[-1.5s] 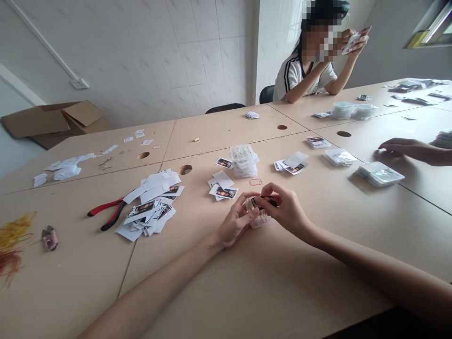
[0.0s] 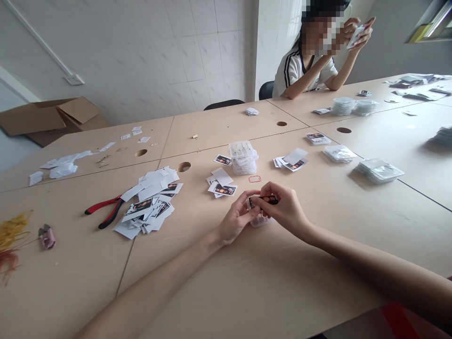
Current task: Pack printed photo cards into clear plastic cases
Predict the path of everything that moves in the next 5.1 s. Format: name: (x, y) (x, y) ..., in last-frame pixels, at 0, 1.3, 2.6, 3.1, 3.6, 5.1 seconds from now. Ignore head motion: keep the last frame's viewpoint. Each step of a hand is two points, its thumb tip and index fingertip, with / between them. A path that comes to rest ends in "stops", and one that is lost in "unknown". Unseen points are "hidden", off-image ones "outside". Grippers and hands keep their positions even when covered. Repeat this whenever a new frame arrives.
left hand: (261, 209)/(263, 194) (260, 208)/(263, 195) (262, 207)/(264, 194) (259, 204)/(260, 191) (253, 197)/(260, 193) (251, 197)/(261, 190)

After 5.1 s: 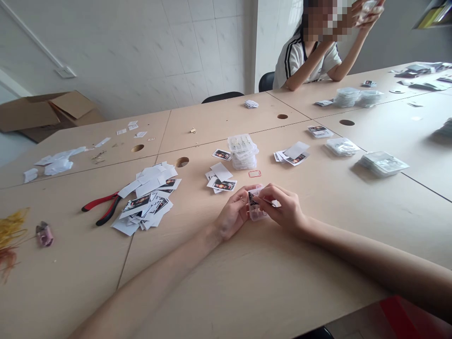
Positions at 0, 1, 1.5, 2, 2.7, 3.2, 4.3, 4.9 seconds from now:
right hand: (261, 200)/(262, 206) (263, 208)/(257, 211) (260, 210)/(261, 214) (258, 193)/(265, 194) stops

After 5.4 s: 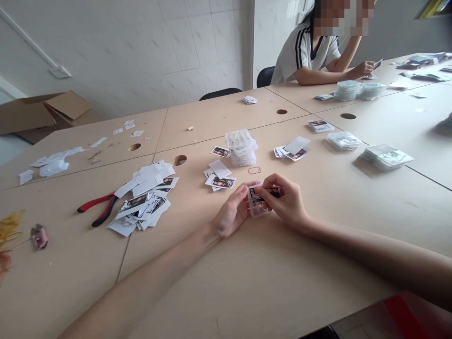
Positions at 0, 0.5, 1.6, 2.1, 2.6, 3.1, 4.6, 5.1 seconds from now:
dark printed photo card: (263, 193) (264, 194) (263, 193) (264, 193) (262, 192) (256, 194) (251, 194) (251, 195)
left hand: (249, 187)/(262, 183) (251, 188)/(261, 183) (255, 191)/(263, 183) (258, 199)/(262, 184) (257, 195)/(259, 185) (245, 190)/(254, 184) (238, 190)/(248, 188) (239, 190)/(248, 189)
right hand: (260, 190)/(266, 193) (260, 190)/(266, 193) (259, 191)/(266, 194) (260, 190)/(266, 194) (258, 190)/(264, 192) (256, 192)/(254, 192) (259, 188)/(266, 182) (259, 188)/(265, 183)

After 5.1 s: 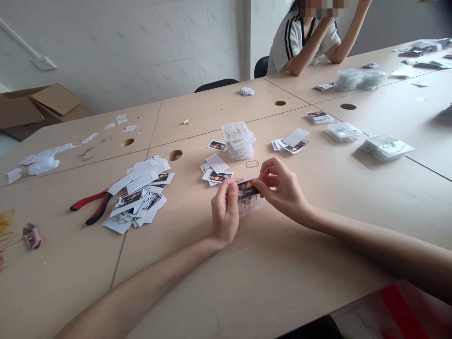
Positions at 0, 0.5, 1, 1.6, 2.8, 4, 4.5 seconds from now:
left hand: (235, 185)/(244, 183) (234, 185)/(244, 182) (236, 186)/(245, 179) (237, 184)/(248, 180) (228, 179)/(235, 179) (254, 195)/(245, 167) (258, 197)/(248, 168)
right hand: (256, 182)/(262, 177) (254, 182)/(263, 174) (254, 178)/(256, 186) (254, 179)/(260, 189) (253, 189)/(250, 184) (249, 185)/(247, 183) (254, 175)/(252, 185)

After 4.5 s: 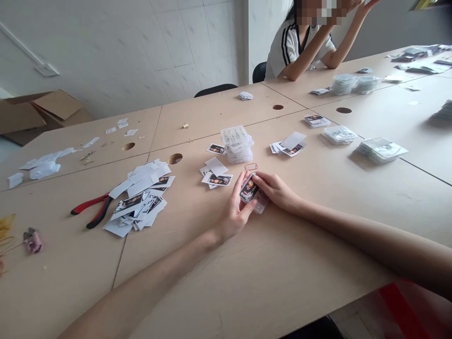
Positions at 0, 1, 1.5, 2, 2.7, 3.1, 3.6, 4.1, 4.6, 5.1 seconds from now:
left hand: (257, 199)/(247, 170) (260, 203)/(246, 167) (259, 203)/(242, 166) (258, 204)/(240, 167) (257, 203)/(240, 167) (259, 203)/(255, 186) (259, 202)/(254, 186) (258, 202)/(255, 182) (258, 202)/(257, 182) (255, 198)/(251, 179)
right hand: (254, 177)/(252, 186) (246, 194)/(251, 190) (252, 184)/(251, 189) (253, 185)/(252, 192) (257, 180)/(258, 192) (256, 180)/(254, 191) (258, 178)/(254, 191) (259, 176)/(255, 191) (253, 184)/(252, 193) (255, 177)/(251, 190)

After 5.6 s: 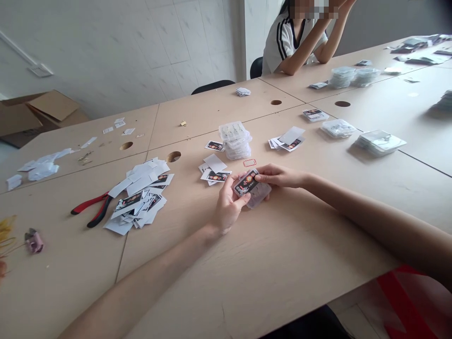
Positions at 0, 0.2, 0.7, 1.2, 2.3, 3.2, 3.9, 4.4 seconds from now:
clear plastic case: (252, 188) (254, 189) (256, 192) (255, 190) (253, 192) (247, 187) (326, 106) (379, 131)
dark printed photo card: (247, 183) (249, 184) (251, 186) (253, 185) (247, 186) (241, 181) (322, 99) (378, 127)
left hand: (253, 192)/(246, 176) (255, 195)/(249, 177) (258, 199)/(252, 178) (265, 212)/(253, 172) (256, 192)/(253, 173) (238, 182)/(241, 171) (244, 186)/(248, 170) (244, 187)/(254, 177)
right hand: (255, 181)/(246, 186) (258, 186)/(248, 188) (257, 193)/(252, 190) (250, 201)/(249, 186) (249, 178)/(252, 187) (255, 170)/(251, 179) (310, 124)/(335, 84) (365, 142)/(382, 137)

